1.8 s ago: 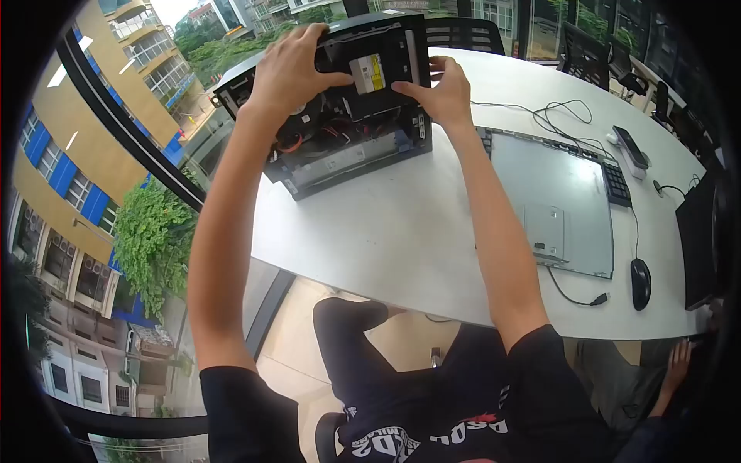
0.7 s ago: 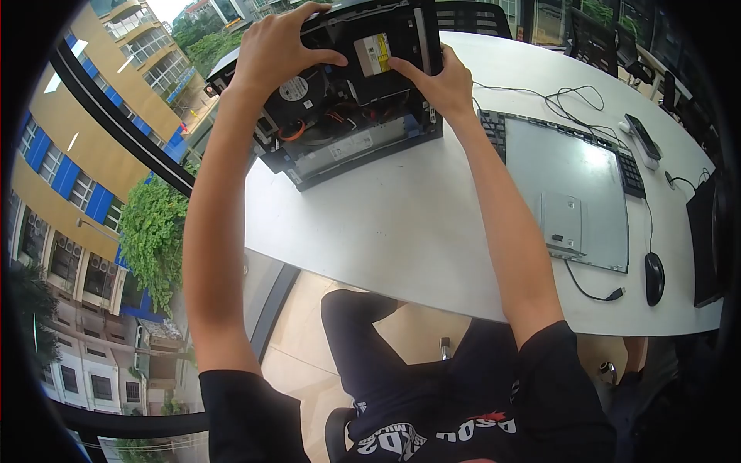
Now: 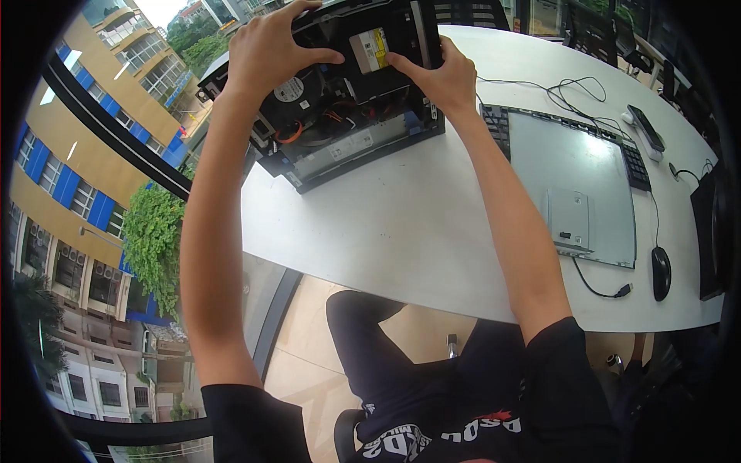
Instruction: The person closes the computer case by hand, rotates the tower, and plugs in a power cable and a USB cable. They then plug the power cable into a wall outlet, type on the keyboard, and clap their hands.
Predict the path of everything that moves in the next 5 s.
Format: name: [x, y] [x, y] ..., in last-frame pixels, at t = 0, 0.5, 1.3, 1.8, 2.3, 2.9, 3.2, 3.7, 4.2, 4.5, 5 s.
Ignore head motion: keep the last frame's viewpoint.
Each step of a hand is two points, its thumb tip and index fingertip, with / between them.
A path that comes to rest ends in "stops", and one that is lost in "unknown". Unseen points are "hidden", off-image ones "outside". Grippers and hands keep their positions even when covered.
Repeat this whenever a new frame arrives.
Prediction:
black computer tower: [333, 93] [338, 95] [335, 95] [335, 93] [332, 90] [353, 92] [349, 98] [373, 117] [342, 109] [337, 119] [339, 118]
left hand: [341, 51]/[306, 8] [362, 27]/[305, 7] [347, 60]/[307, 11] [350, 58]/[307, 9] [352, 59]/outside [346, 52]/[305, 3] [347, 54]/[304, 8] [352, 62]/[296, 10] [349, 54]/[303, 7] [345, 59]/[298, 21] [344, 57]/[296, 19]
right hand: [386, 65]/[422, 49] [386, 59]/[421, 53] [389, 60]/[430, 43] [394, 57]/[428, 43] [395, 53]/[423, 46] [552, 170]/[570, 107] [582, 245]/[595, 174] [621, 262]/[650, 207] [560, 269]/[585, 208] [543, 241]/[559, 194] [549, 237]/[557, 193]

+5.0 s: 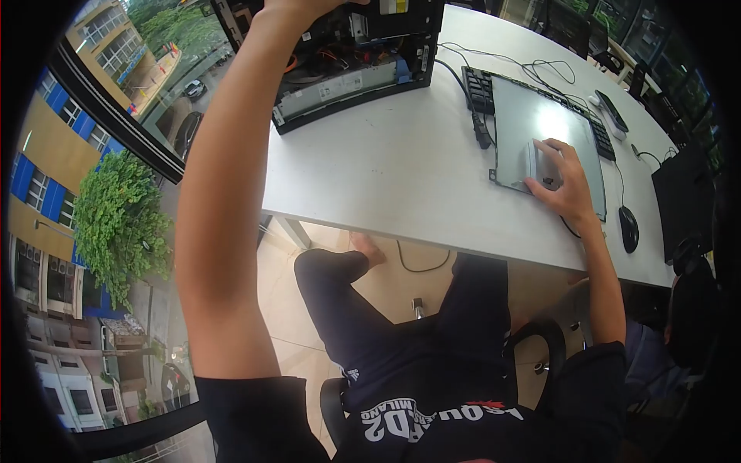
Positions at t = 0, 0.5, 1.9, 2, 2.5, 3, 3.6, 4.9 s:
black computer tower: [342, 52] [347, 51] [334, 41] [333, 43] [332, 42] [337, 41] [325, 30] [330, 19]
computer case side panel: [546, 145] [543, 143] [376, 168] [376, 168] [376, 162] [383, 153] [358, 86] [338, 41]
right hand: [533, 181]/[539, 143] [541, 205]/[543, 150] [363, 237]/[361, 180] [361, 236]/[357, 179] [361, 227]/[360, 174] [359, 199]/[365, 111] [347, 8]/[356, 1] outside

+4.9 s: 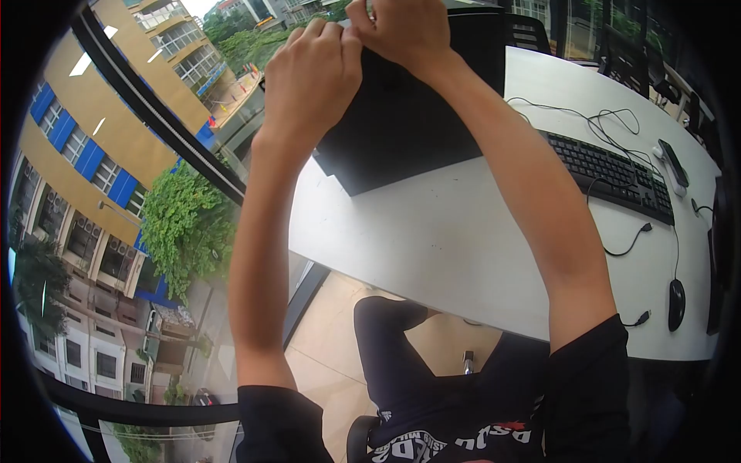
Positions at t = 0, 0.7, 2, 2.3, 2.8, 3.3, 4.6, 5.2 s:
left hand: [348, 33]/[335, 40] [353, 37]/[339, 30] [353, 45]/[333, 34] [337, 59]/[332, 36] [330, 55]/[322, 34] [334, 49]/[326, 31] [348, 145]/[330, 111] [339, 134]/[324, 101]
right hand: outside/[366, 1] outside/[376, 8] [362, 8]/[382, 9] [390, 31]/[396, 10] [388, 25]/[400, 12] [400, 39]/[418, 2] [472, 81]/[504, 85] [495, 64]/[497, 80]

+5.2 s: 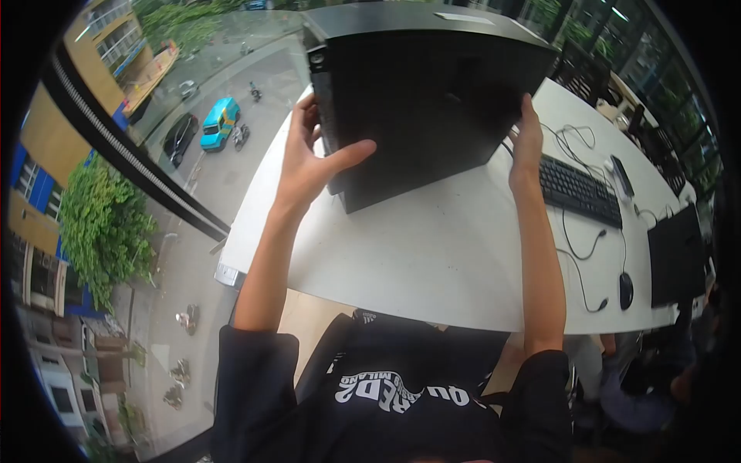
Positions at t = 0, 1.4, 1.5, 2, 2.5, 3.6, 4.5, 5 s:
black computer tower: [423, 104] [376, 76] [349, 78] [378, 91] [462, 102] [443, 132] [461, 165] [446, 172]
computer case side panel: [431, 113] [425, 84] [395, 82] [422, 102] hidden hidden hidden hidden
thick black power cable: [509, 148] [509, 148] [509, 148] [509, 148] [509, 148] [520, 184] [538, 259] [552, 276]
left hand: [373, 150]/[333, 94] [368, 157]/[297, 105] [347, 158]/[298, 105] [365, 157]/[361, 117] [468, 160]/[406, 101] [396, 112]/[381, 71] [473, 16]/[489, 35] [465, 15]/[489, 33]
right hand: [528, 96]/[510, 102] [456, 59]/[459, 60] [446, 81]/[462, 71] [353, 207]/[406, 119] [437, 198]/[447, 136] [549, 251]/[559, 243] [567, 372]/[568, 345] [447, 304]/[454, 286]

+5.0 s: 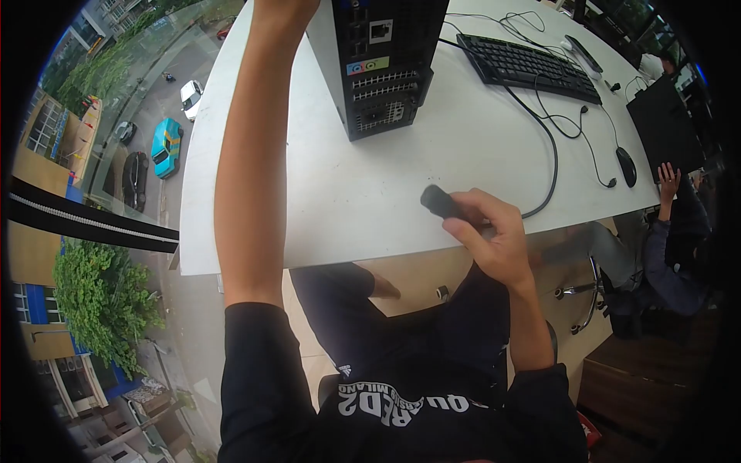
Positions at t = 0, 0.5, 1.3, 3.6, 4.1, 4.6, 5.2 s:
black computer tower: [380, 58] [378, 45] [378, 30] hidden hidden [381, 59] [381, 16]
thick black power cable: [553, 156] [532, 154] [523, 147] hidden hidden [535, 162] [528, 167]
right hand: [443, 222]/[445, 198] [384, 145]/[402, 142] [375, 139]/[399, 142] unknown

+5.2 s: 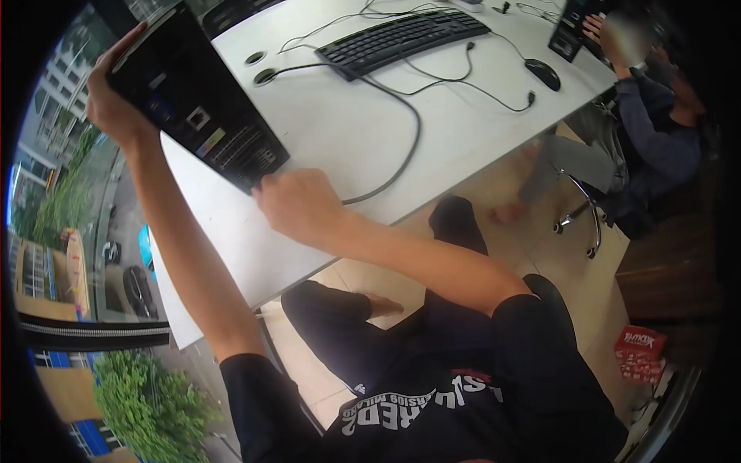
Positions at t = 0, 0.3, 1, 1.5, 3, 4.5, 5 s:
black computer tower: [197, 104] [196, 104] [193, 104] [196, 105] [193, 102] [191, 123] [189, 114]
thick black power cable: [417, 133] [419, 133] [415, 138] [416, 148] stops
thin black USB cable: [472, 87] [472, 87] [472, 87] [472, 87] [480, 122] [202, 84] [211, 116]
right hand: [258, 195]/[275, 199] [259, 197]/[276, 200] [261, 195]/[280, 201] [506, 89]/[507, 118] [538, 82]/[535, 70] [163, 126]/[183, 113] [188, 144]/[202, 138]

